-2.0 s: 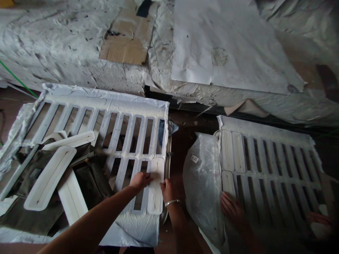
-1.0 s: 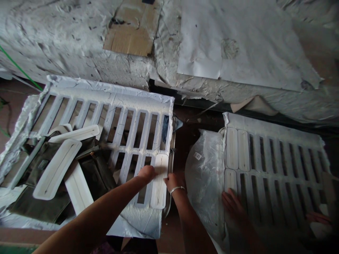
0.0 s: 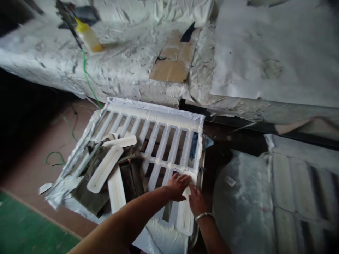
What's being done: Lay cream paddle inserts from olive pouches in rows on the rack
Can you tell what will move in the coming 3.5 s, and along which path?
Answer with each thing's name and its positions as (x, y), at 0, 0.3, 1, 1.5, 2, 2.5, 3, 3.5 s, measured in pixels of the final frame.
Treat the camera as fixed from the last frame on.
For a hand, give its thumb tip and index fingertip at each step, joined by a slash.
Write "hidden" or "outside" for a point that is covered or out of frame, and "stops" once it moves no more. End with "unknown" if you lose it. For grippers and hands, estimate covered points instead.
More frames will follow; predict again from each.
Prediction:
olive pouch with cream paddle insert: (186, 205) (188, 187) stops
olive pouch with cream paddle insert: (105, 169) (100, 167) (156, 160) (202, 155) (207, 150) (197, 150) stops
left hand: (185, 202)/(189, 182) (120, 166)/(116, 158) unknown
right hand: (192, 195)/(189, 185) (167, 189)/(167, 184) (148, 186)/(163, 157) (205, 169)/(203, 166) (211, 157)/(208, 158) (201, 157)/(198, 161) (198, 159)/(199, 166) (198, 158)/(198, 164)

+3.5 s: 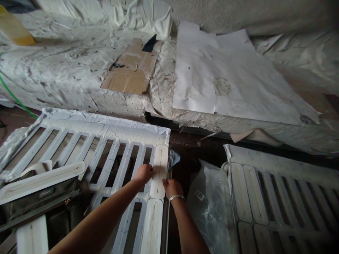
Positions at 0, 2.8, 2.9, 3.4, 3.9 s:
olive pouch with cream paddle insert: (42, 182) (151, 178) (153, 175) (146, 167) (144, 170)
left hand: (154, 172)/(152, 174) (139, 191)/(140, 195) (139, 187)/(138, 188) (143, 171)/(143, 177) (139, 174)/(134, 182)
right hand: (164, 180)/(164, 187) (157, 167)/(151, 170) (153, 163)/(152, 163) (148, 158)/(150, 160) (150, 167)/(150, 169)

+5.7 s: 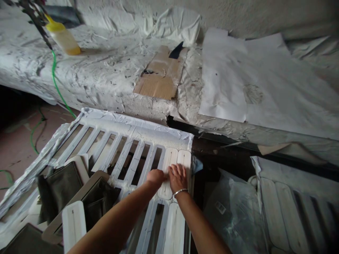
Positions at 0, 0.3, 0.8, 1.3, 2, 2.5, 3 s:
olive pouch with cream paddle insert: (75, 226) (75, 226) outside outside outside outside outside
right hand: (173, 172)/(169, 168) (171, 180)/(168, 173) (104, 237)/(109, 219) outside outside outside/(164, 247) unknown

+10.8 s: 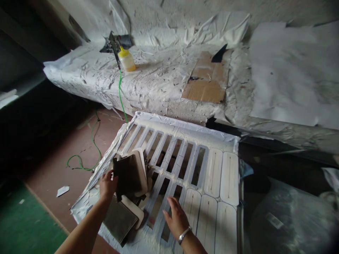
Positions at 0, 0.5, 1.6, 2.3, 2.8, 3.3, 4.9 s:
olive pouch with cream paddle insert: (130, 174) (159, 207) (207, 184) (199, 167) stops
left hand: (116, 176)/(113, 172) (144, 186)/(148, 184) (200, 174)/(198, 168) (201, 163)/(199, 166) (199, 163)/(196, 167) (200, 163)/(195, 168) (165, 171)/(163, 166)
right hand: (167, 211)/(166, 198) (185, 198)/(173, 190) (223, 175)/(214, 178) (198, 168)/(206, 164) (207, 168)/(206, 169) (208, 168)/(207, 169) (206, 173)/(205, 162)

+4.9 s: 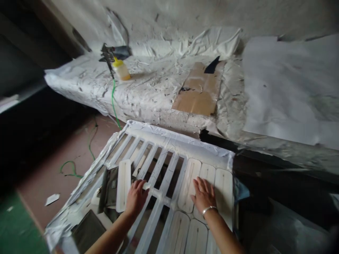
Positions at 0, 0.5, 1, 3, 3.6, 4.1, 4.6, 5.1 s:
olive pouch with cream paddle insert: (122, 186) (119, 186) outside (153, 247) (146, 243) (151, 242) stops
left hand: (147, 189)/(146, 183) (118, 186)/(115, 186) unknown
right hand: (193, 192)/(193, 180) (180, 201)/(180, 194) outside unknown

